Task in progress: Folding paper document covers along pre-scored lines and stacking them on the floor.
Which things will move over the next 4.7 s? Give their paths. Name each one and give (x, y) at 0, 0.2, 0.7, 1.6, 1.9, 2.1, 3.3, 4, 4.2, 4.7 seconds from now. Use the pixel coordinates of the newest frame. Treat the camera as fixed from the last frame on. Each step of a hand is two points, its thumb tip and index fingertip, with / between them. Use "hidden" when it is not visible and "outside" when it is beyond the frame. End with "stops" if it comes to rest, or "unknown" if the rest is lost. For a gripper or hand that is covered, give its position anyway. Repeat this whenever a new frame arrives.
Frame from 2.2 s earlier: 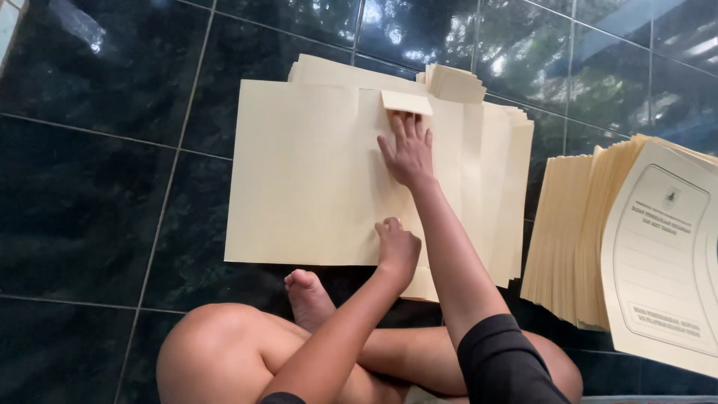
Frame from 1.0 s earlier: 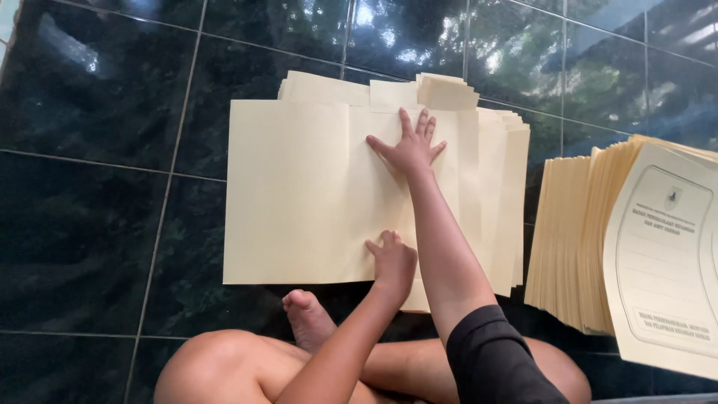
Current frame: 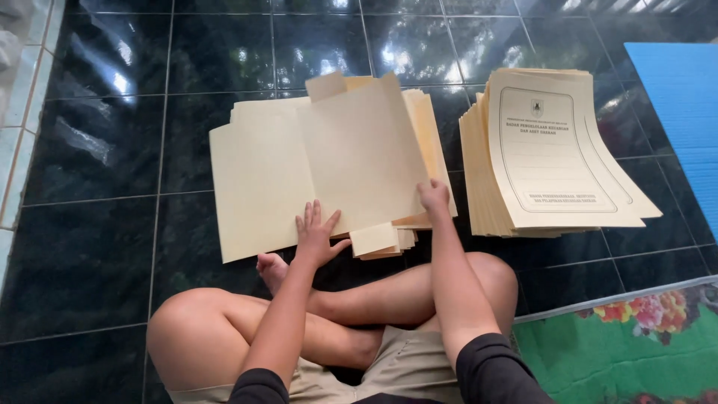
cream printed paper document cover: (314, 168) (332, 167) (338, 174) (277, 125) stops
cream printed paper document cover: (546, 151) (546, 151) (546, 151) (501, 154) (376, 147) (343, 172) (341, 190) (334, 198) stops
left hand: (351, 241)/(339, 212) (345, 237)/(343, 214) (350, 239)/(343, 217) (474, 187)/(473, 181) (337, 187)/(332, 172) (296, 209)/(288, 190) (288, 216)/(272, 169) (373, 235)/(364, 207) (389, 258)/(372, 212) (392, 266)/(378, 215)
right hand: (418, 184)/(432, 181) (437, 196)/(444, 189) (422, 208)/(425, 196) (480, 205)/(482, 198) (451, 168)/(466, 162) (408, 182)/(398, 181) (400, 189)/(409, 177) (412, 186)/(411, 184) (417, 182)/(416, 174) (397, 177)/(398, 171)

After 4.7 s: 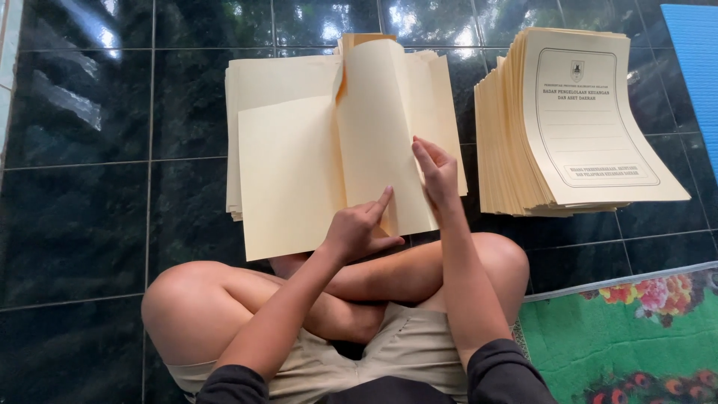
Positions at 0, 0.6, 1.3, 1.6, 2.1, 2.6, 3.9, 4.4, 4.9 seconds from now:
cream printed paper document cover: (340, 163) (340, 159) (331, 146) (334, 151) stops
left hand: (403, 240)/(391, 186) (402, 252)/(397, 183) (388, 228)/(393, 182) (396, 229)/(387, 185) (364, 218)/(360, 187) (363, 215)/(359, 186) (358, 213)/(354, 184) (357, 213)/(354, 186) (350, 220)/(356, 191)
right hand: (414, 145)/(414, 139) (420, 142)/(425, 137) (410, 149)/(437, 127) (430, 158)/(451, 132) (370, 176)/(377, 155) (348, 131)/(364, 115) (331, 104)/(350, 85) (335, 107)/(365, 91) (395, 158)/(417, 143)

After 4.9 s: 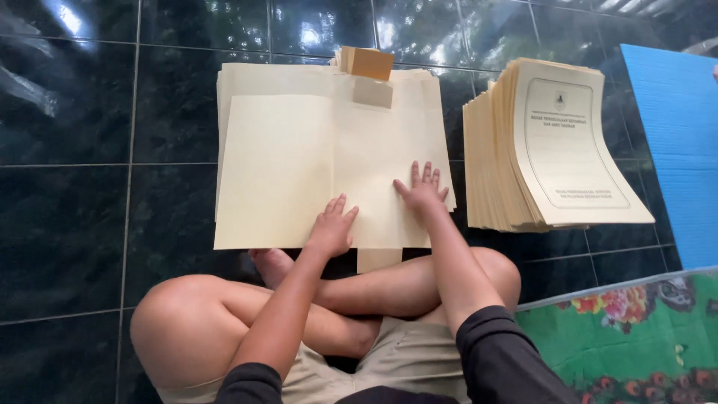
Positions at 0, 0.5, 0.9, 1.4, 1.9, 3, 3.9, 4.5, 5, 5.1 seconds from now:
cream printed paper document cover: (334, 171) (335, 171) (344, 155) (340, 151) (291, 147) stops
cream printed paper document cover: (570, 146) (570, 146) (570, 146) (570, 146) (570, 146) (417, 108) (382, 122) (386, 125) (385, 124) (399, 117)
left hand: (349, 238)/(355, 209) (320, 246)/(350, 214) (342, 229)/(352, 209) (355, 230)/(350, 208) (500, 208)/(490, 208) (381, 164)/(378, 146) (326, 193)/(326, 171) (331, 192)/(329, 170) (352, 198)/(315, 166) (373, 207)/(338, 168)
right hand: (394, 178)/(414, 164) (433, 214)/(462, 189) (446, 191)/(450, 181) (439, 186)/(438, 175) (580, 179)/(589, 175) (531, 160)/(521, 155) (446, 145)/(427, 151) (445, 161)/(438, 149) (441, 159)/(445, 144) (442, 157)/(448, 142)

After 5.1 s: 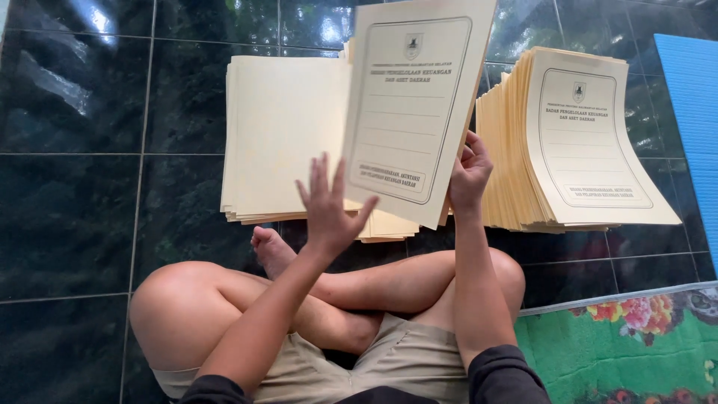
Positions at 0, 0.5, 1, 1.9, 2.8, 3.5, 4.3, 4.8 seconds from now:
cream printed paper document cover: (408, 110) (411, 108) (343, 138) (322, 150) (315, 152) (313, 150) (309, 153) (305, 158)
left hand: (377, 197)/(344, 158) (360, 195)/(361, 171) (281, 185)/(256, 152) (357, 229)/(363, 197) (367, 214)/(379, 192) (381, 217)/(391, 191) (375, 207)/(384, 181) (377, 221)/(393, 201)
right hand: (449, 148)/(455, 133) (434, 146)/(446, 128) (408, 174)/(440, 145) (448, 163)/(446, 155) (437, 157)/(438, 145) (425, 154)/(434, 143) (386, 172)/(419, 140) (401, 164)/(421, 145)

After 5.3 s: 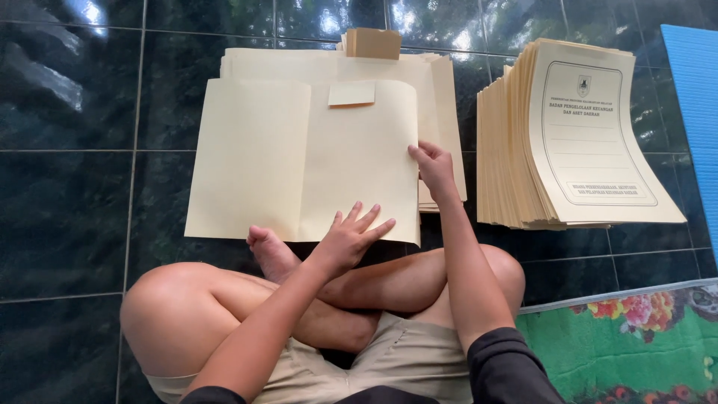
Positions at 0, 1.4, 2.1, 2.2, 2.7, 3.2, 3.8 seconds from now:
cream printed paper document cover: (307, 159) (316, 159) (317, 160) (316, 159) (316, 161) (312, 158) (333, 151)
left hand: (374, 238)/(394, 220) (358, 233)/(367, 210) (352, 230)/(365, 206) (351, 229)/(363, 207) (348, 226)/(363, 205) (365, 240)/(363, 204) (354, 241)/(350, 198)
right hand: (412, 148)/(415, 144) (352, 162)/(361, 141) (319, 107)/(341, 88) (315, 108)/(339, 90) (324, 102)/(340, 92) (397, 152)/(427, 129) (446, 162)/(466, 157)

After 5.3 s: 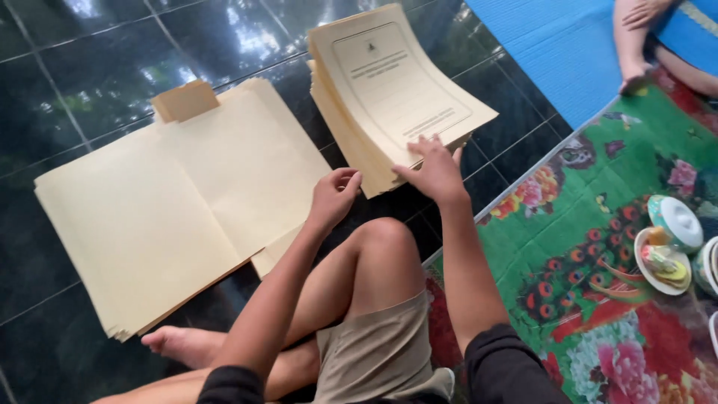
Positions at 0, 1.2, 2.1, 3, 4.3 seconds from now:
cream printed paper document cover: (398, 88) (249, 168) (240, 192) (219, 194) (205, 208)
left hand: (360, 176)/(359, 170) (207, 228)/(207, 214) (182, 286)/(163, 272) (151, 274)/(131, 261) (265, 301)/(231, 254)
right hand: (394, 168)/(407, 147) (283, 185)/(302, 158) (276, 190)/(264, 191) (285, 194)/(281, 183) (267, 182)/(269, 187)

